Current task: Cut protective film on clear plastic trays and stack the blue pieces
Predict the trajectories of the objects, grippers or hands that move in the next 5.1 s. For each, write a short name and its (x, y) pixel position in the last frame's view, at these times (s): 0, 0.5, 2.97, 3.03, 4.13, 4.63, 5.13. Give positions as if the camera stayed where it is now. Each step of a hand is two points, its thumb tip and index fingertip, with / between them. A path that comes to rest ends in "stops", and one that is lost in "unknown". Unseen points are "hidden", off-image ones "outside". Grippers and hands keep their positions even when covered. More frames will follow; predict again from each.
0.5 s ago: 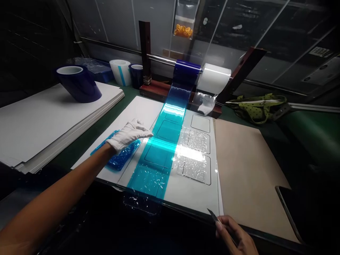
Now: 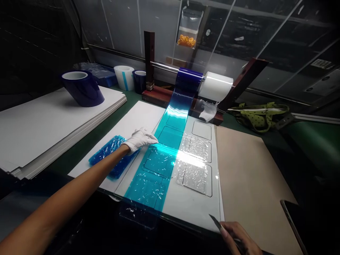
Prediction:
craft knife: hidden (225, 201) (185, 185) (182, 187) (205, 201) (201, 194) (197, 187)
clear tray with blue film: (139, 211) (139, 211) (139, 211) (139, 211) (136, 212) (105, 156) (110, 156)
clear tray with protective film: (169, 142) (161, 159) (168, 136) stops
left hand: (159, 141)/(154, 139) (165, 159)/(161, 151) (143, 155)/(141, 154) (138, 168)/(138, 166) (124, 205)/(115, 223) (87, 152)/(93, 154) (107, 146)/(101, 138)

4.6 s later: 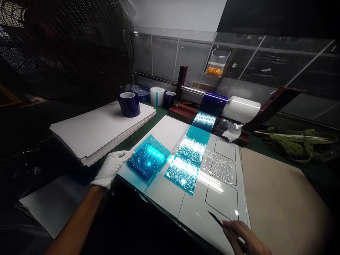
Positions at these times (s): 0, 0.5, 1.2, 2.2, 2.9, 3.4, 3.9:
craft knife: (228, 215) (225, 206) (194, 157) (210, 181) (212, 193) (234, 207) (246, 202)
clear tray with protective film: (182, 174) (182, 174) (182, 174) (185, 173) (178, 176) (148, 157) hidden
left hand: (137, 152)/(136, 154) (147, 150)/(142, 143) (176, 159)/(174, 154) (183, 185)/(183, 160) (168, 165)/(162, 154) (146, 146)/(142, 145) unknown

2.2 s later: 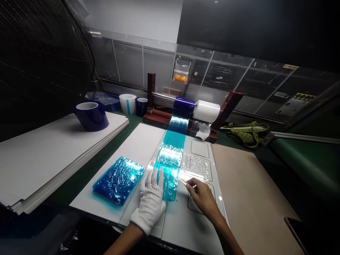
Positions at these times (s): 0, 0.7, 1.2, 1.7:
craft knife: (189, 186) (190, 203) (212, 207) (221, 197)
clear tray with protective film: (166, 183) (157, 191) (120, 178) hidden
left hand: (165, 197)/(161, 170) (143, 183)/(138, 170) (114, 167)/(111, 165) unknown
right hand: (187, 184)/(186, 188) (173, 197)/(175, 195) (204, 202)/(204, 195) (225, 200)/(222, 199)

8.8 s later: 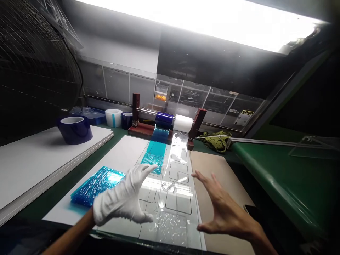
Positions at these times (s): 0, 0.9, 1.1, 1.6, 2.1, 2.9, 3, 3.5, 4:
craft knife: hidden hidden (217, 187) (217, 187) (215, 186) (219, 249) (220, 251) outside outside
clear plastic tray: (157, 191) (162, 195) (168, 203) (171, 202) (174, 202) outside outside outside (212, 243)
clear plastic tray: (189, 195) (195, 204) (214, 223) (203, 171) stops
left hand: (157, 221)/(160, 167) (153, 213)/(166, 174) (158, 224)/(168, 180) unknown
right hand: (197, 227)/(194, 171) (212, 232)/(204, 176) outside/(211, 187) (202, 178)/(209, 159) (214, 191)/(214, 196) outside outside outside outside

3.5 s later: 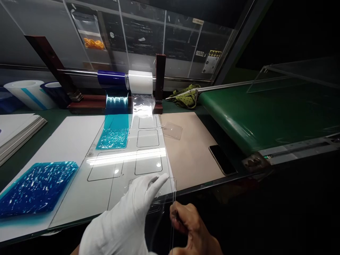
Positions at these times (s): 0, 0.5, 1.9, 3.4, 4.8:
craft knife: (176, 215) (199, 196) (190, 160) stops
clear plastic tray: (161, 212) (160, 201) (125, 168) (141, 161) (141, 161)
clear plastic tray: (173, 131) (173, 131) (173, 131) (171, 128) (151, 184)
left hand: (162, 222)/(166, 176) (162, 227)/(158, 165) (40, 190)/(95, 166) (74, 183)/(98, 158) (141, 199)/(139, 159)
right hand: outside/(174, 230) (182, 210)/(192, 202) (148, 171)/(143, 143) (162, 117)/(162, 122) (155, 173)/(154, 181)

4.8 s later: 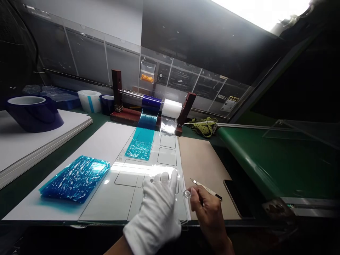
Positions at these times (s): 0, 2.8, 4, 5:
craft knife: (207, 190) (189, 210) (197, 222) (218, 183)
clear plastic tray: (173, 202) hidden (189, 219) (176, 199)
right hand: (191, 190)/(186, 198) (192, 207)/(182, 215) outside/(196, 240) (187, 204)/(202, 177)

